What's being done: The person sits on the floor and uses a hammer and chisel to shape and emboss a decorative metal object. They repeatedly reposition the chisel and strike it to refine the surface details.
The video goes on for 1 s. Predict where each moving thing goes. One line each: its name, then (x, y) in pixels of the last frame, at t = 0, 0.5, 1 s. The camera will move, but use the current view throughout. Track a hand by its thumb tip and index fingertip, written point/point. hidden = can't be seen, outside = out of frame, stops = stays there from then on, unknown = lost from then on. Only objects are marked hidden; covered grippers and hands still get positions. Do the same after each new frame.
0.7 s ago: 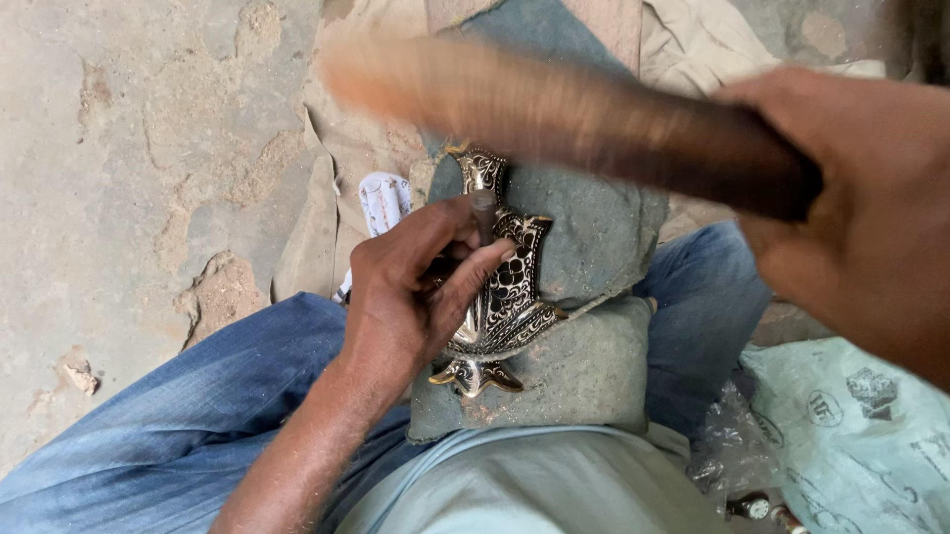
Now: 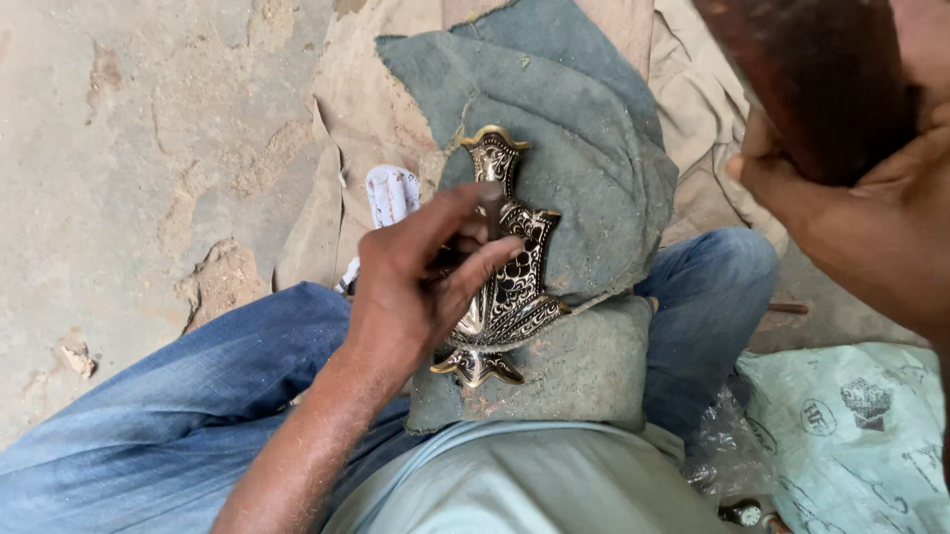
wooden mallet stick: (802, 74) (611, 13) (723, 14)
small metal chisel: (490, 211) (480, 199) (408, 242)
left hand: (513, 250)/(490, 189) (504, 239)/(475, 214) (464, 287)/(468, 280)
right hand: (726, 145)/(750, 114) (676, 152)/(684, 86) (687, 153)/(704, 114)

